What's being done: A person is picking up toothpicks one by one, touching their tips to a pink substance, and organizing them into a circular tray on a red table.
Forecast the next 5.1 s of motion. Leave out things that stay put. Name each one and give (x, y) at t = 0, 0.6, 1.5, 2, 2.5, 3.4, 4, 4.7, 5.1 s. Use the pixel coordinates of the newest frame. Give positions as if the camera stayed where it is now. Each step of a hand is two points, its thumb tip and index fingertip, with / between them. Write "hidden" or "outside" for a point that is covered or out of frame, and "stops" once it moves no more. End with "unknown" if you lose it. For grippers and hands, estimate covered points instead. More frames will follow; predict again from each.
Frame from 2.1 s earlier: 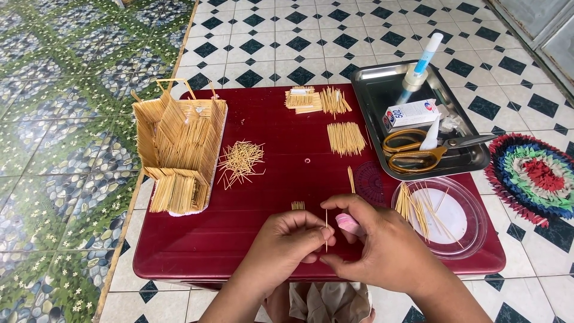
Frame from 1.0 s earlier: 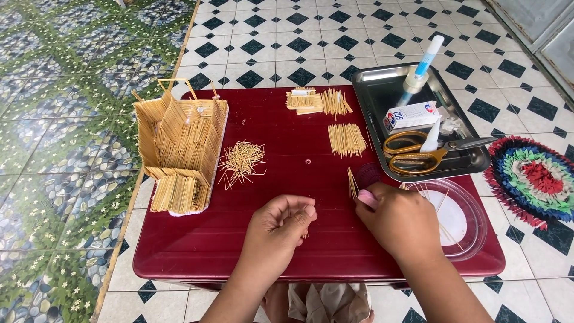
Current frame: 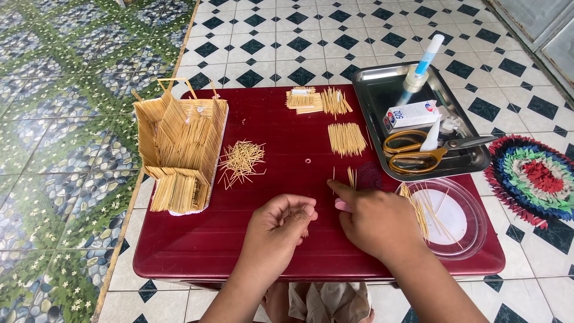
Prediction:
pink nail file: (343, 205) (354, 205) (362, 202) (386, 189) (450, 203) (363, 204) (334, 219) (335, 220) (333, 224)
wooden toothpick: (334, 180) (349, 182) hidden hidden hidden hidden hidden hidden hidden
wooden toothpick: hidden hidden hidden hidden hidden (338, 210) (330, 213) stops
left hand: (312, 208)/(316, 204) (311, 208)/(316, 204) (311, 209)/(318, 205) (310, 208)/(316, 205) (309, 208)/(315, 204) (339, 233)/(342, 226) (325, 225)/(326, 231) (320, 225)/(324, 228) (329, 223)/(324, 234)
right hand: (339, 205)/(330, 180) (352, 204)/(347, 186) (360, 202)/(356, 184) (384, 198)/(390, 187) (431, 220)/(459, 228) (338, 211)/(341, 226) (334, 227)/(330, 236) (337, 226)/(331, 234) (334, 231)/(327, 237)

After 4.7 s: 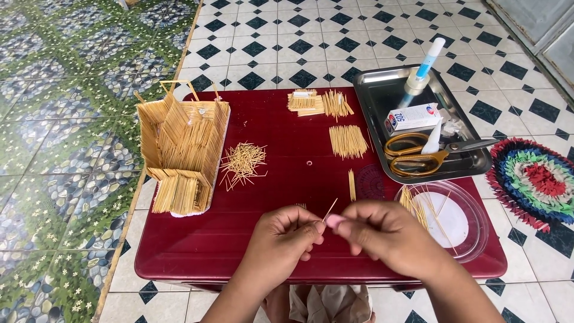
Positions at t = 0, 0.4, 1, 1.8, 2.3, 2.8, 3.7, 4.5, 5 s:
pink nail file: (336, 222) (334, 226) (335, 221) (350, 194) (334, 224) (359, 214) (349, 226) (351, 226) (353, 233)
wooden toothpick: (326, 214) (329, 217) (318, 218) (323, 227) (325, 230) (320, 224) (326, 228) (322, 226) (321, 225)
right hand: (338, 228)/(333, 236) (335, 233)/(328, 239) (338, 232)/(323, 227) (346, 196)/(355, 220) (338, 229)/(336, 241) (331, 248)/(333, 192) (324, 259)/(324, 203) (331, 256)/(330, 211) (328, 242)/(329, 226)

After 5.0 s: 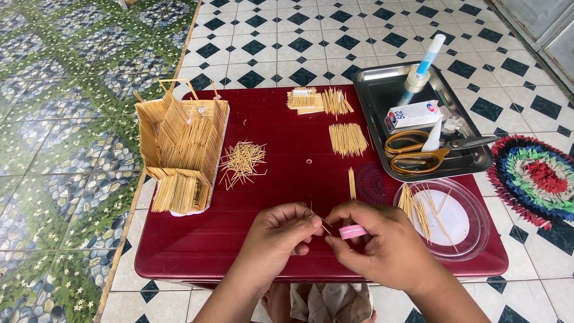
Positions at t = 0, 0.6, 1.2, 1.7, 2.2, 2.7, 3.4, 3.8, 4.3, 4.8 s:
pink nail file: (352, 231) (354, 224) (446, 196) (444, 198) (430, 198) (364, 212) (342, 210) (336, 229) (335, 225) (343, 204)
wooden toothpick: hidden hidden hidden hidden hidden (340, 209) (321, 221) (327, 233) stops
left hand: (319, 219)/(320, 226) (245, 173)/(246, 170) (275, 190)/(283, 182) (276, 192)/(285, 184) (278, 192)/(288, 185) (327, 219)/(331, 210) (330, 231)/(329, 219) (340, 242)/(330, 239) (333, 238)/(333, 239) (332, 237)/(338, 237)
right hand: (327, 240)/(328, 224) (333, 229)/(331, 213) (423, 208)/(443, 215) (433, 207)/(449, 222) (416, 196)/(427, 199) (345, 227)/(352, 235) (348, 217)/(335, 214) (338, 234)/(333, 240) (337, 228)/(337, 240) (338, 209)/(349, 227)

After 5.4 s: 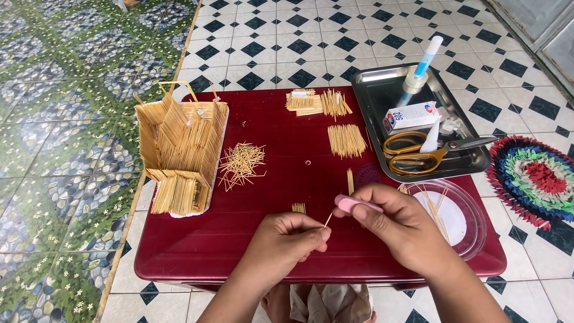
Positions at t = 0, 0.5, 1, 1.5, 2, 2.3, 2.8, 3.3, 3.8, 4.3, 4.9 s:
pink nail file: (349, 204) (338, 221) (334, 226) (339, 207) (345, 204) (345, 200) (351, 224) stops
right hand: (354, 209)/(337, 208) (341, 226)/(326, 224) (335, 231)/(336, 241) (335, 213)/(338, 226) (343, 206)/(353, 227) (341, 203)/(347, 222) (327, 263)/(323, 199) (327, 259)/(323, 206) stops

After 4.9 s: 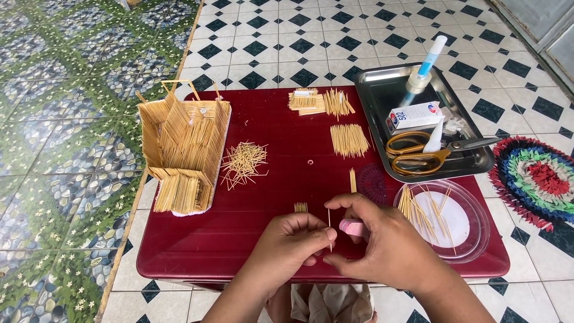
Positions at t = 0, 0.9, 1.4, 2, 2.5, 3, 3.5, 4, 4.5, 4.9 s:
pink nail file: (352, 227) (352, 228) (351, 228) (349, 227) (349, 228) (350, 227) (350, 226) (363, 215) (399, 195) (441, 197)
wooden toothpick: (330, 231) (330, 230) (330, 230) (329, 234) (330, 233) (331, 231) (330, 231) (305, 219) hidden hidden
left hand: (335, 232)/(333, 238) (333, 232)/(333, 237) (334, 231)/(334, 237) (333, 232)/(334, 237) (333, 232)/(334, 237) (338, 235)/(334, 240) (338, 234)/(332, 241) (308, 223)/(310, 225) (286, 222)/(294, 220) (293, 223)/(300, 220)
right hand: (330, 261)/(327, 209) (330, 262)/(327, 209) (331, 261)/(327, 210) (328, 263)/(328, 212) (331, 263)/(329, 213) (330, 260)/(329, 210) (329, 260)/(330, 209) (336, 243)/(344, 191) (387, 207)/(378, 187) (420, 206)/(438, 215)

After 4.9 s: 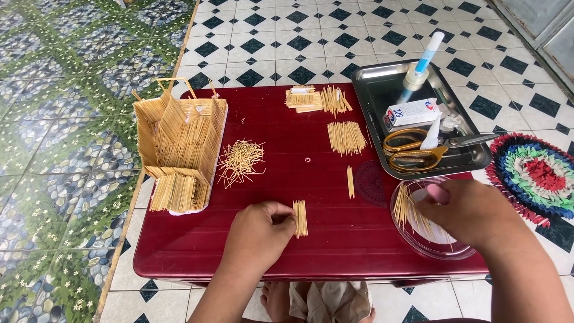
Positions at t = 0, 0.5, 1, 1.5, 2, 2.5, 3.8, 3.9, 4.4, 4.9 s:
pink nail file: (438, 193) (429, 197) (429, 193) (357, 214) (335, 213) (338, 201) (344, 196) (353, 187) (335, 216) (339, 207)
wooden toothpick: hidden hidden hidden (330, 208) (317, 211) (326, 220) (326, 222) (326, 220) (318, 216) (327, 229)
left hand: (290, 220)/(297, 218) (293, 216)/(297, 216) (313, 217)/(317, 215) (328, 221)/(332, 214) (320, 218)/(323, 213) (327, 229)/(329, 227) (329, 233)/(327, 233) (328, 231)/(328, 231) (324, 222)/(322, 225) (331, 235)/(333, 236)
right hand: (417, 202)/(435, 212) (416, 192)/(430, 208) (414, 198)/(433, 215) (333, 222)/(337, 229) (336, 218)/(329, 228) (340, 209)/(339, 220) (344, 203)/(339, 209) (351, 190)/(354, 209) (338, 225)/(324, 224) (338, 211)/(338, 226)

